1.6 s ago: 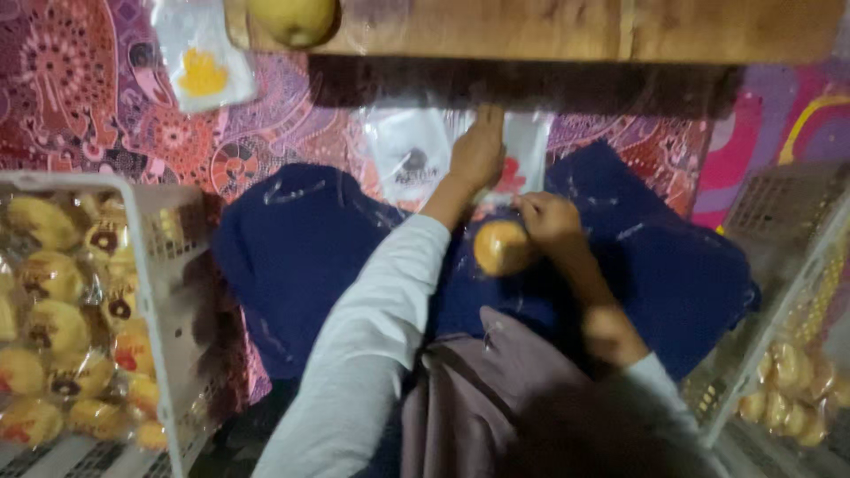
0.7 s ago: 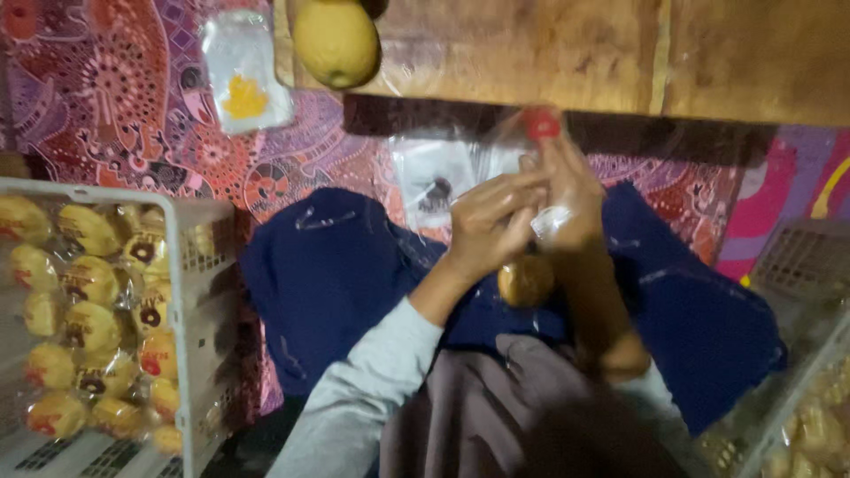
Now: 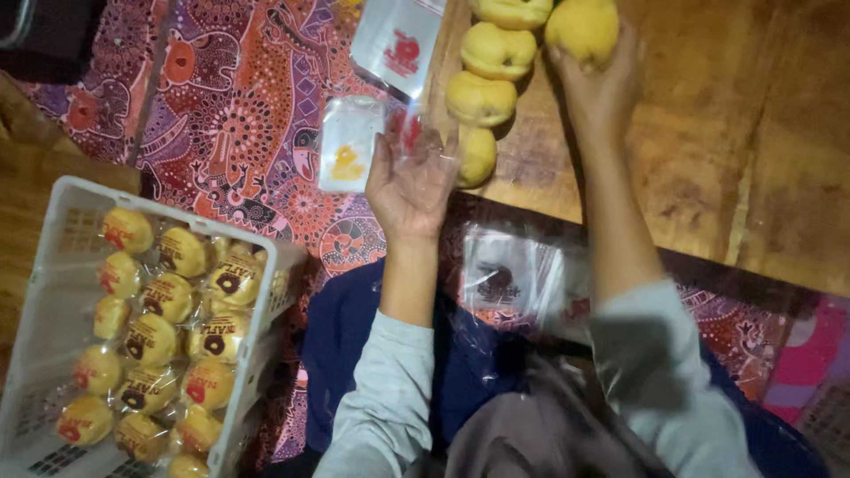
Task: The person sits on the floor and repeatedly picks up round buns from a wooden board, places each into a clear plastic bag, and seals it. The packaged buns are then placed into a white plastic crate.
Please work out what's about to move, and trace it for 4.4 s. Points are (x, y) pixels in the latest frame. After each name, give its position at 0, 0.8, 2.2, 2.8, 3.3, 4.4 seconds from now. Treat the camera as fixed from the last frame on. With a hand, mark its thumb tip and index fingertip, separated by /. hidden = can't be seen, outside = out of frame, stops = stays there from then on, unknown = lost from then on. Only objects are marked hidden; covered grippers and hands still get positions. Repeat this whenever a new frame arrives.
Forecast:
wrapped golden bun: (566, 377) (566, 377) (566, 377) (566, 377) (566, 377) (669, 367)
round yellow bun: (582, 29) (470, 209) (396, 404) (398, 380) (410, 357) (642, 375)
clear bag with red logo: (422, 149) (464, 206) (396, 398) (397, 373) (412, 356) (639, 371)
left hand: (379, 138)/(392, 118) (511, 298)/(512, 294) (363, 376)/(370, 364) (353, 348)/(373, 337) (376, 373)/(377, 389) (611, 344)/(634, 335)
right hand: (553, 54)/(615, 11) (466, 244)/(493, 182) (394, 337)/(384, 310) (420, 350)/(412, 339) (451, 350)/(457, 349) (678, 373)/(703, 354)

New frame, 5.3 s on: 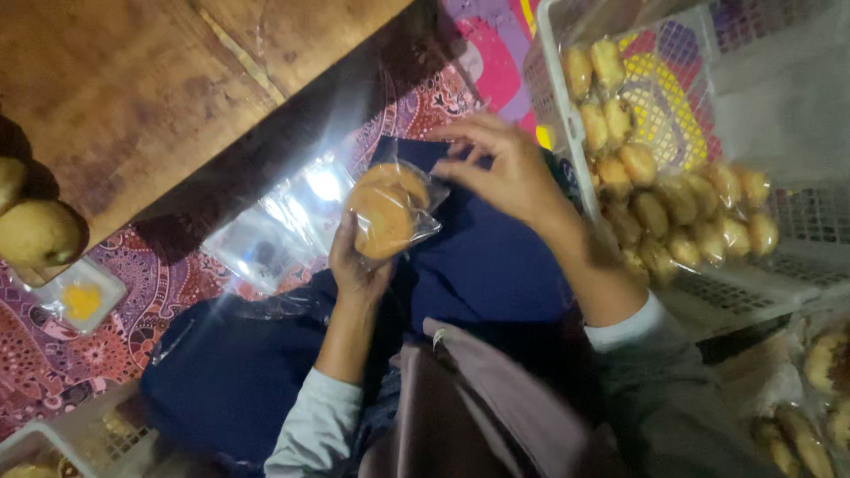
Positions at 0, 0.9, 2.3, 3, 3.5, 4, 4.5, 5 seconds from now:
wrapped golden bun: (397, 193) (500, 165) (661, 147) hidden hidden hidden hidden hidden
round yellow bun: (380, 222) (480, 174) (637, 151) hidden hidden hidden hidden hidden
clear bag with red logo: (388, 219) (480, 174) (631, 155) hidden hidden hidden hidden hidden
clear bag with dark logo: (255, 246) (255, 246) (255, 246) (255, 246) (255, 246) (230, 267) (140, 322) (95, 339)
left hand: (344, 216)/(369, 190) (488, 230)/(465, 215) (593, 178)/(594, 165) (442, 161)/(439, 131) (257, 254)/(242, 252) (216, 260)/(193, 250) (148, 322)/(119, 322) (62, 361)/(52, 359)
right hand: (451, 165)/(446, 136) (514, 175)/(503, 143) (657, 195)/(680, 166) (646, 133)/(668, 95) (258, 244)/(250, 224) (222, 242)/(225, 228) (143, 318)/(110, 308) (69, 281)/(47, 218)

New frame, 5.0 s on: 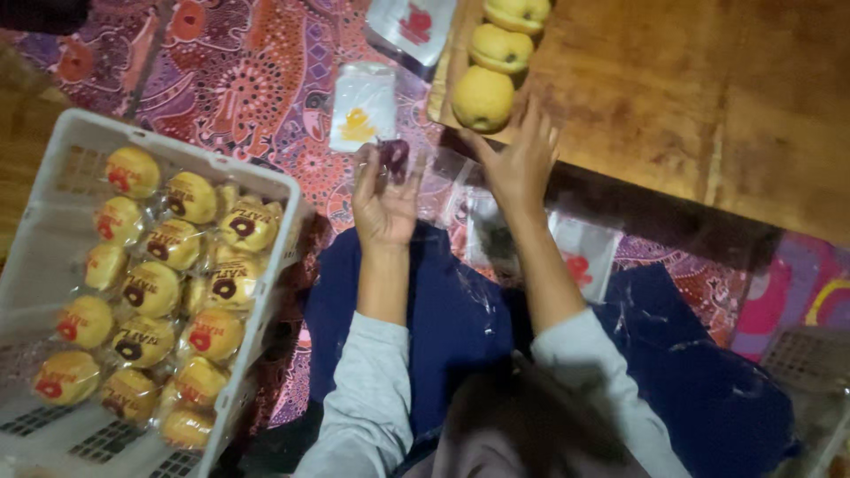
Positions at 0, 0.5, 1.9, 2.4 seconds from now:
round yellow bun: (482, 98) (434, 175) (395, 287) (409, 307)
clear bag with dark logo: (405, 173) (433, 172) (402, 268) (413, 290)
left hand: (375, 161)/(370, 151) (377, 166)/(404, 137) (370, 283)/(374, 269) (381, 294)/(387, 281)
right hand: (466, 133)/(531, 96) (435, 212)/(468, 161) (452, 284)/(451, 263) (477, 259)/(480, 239)

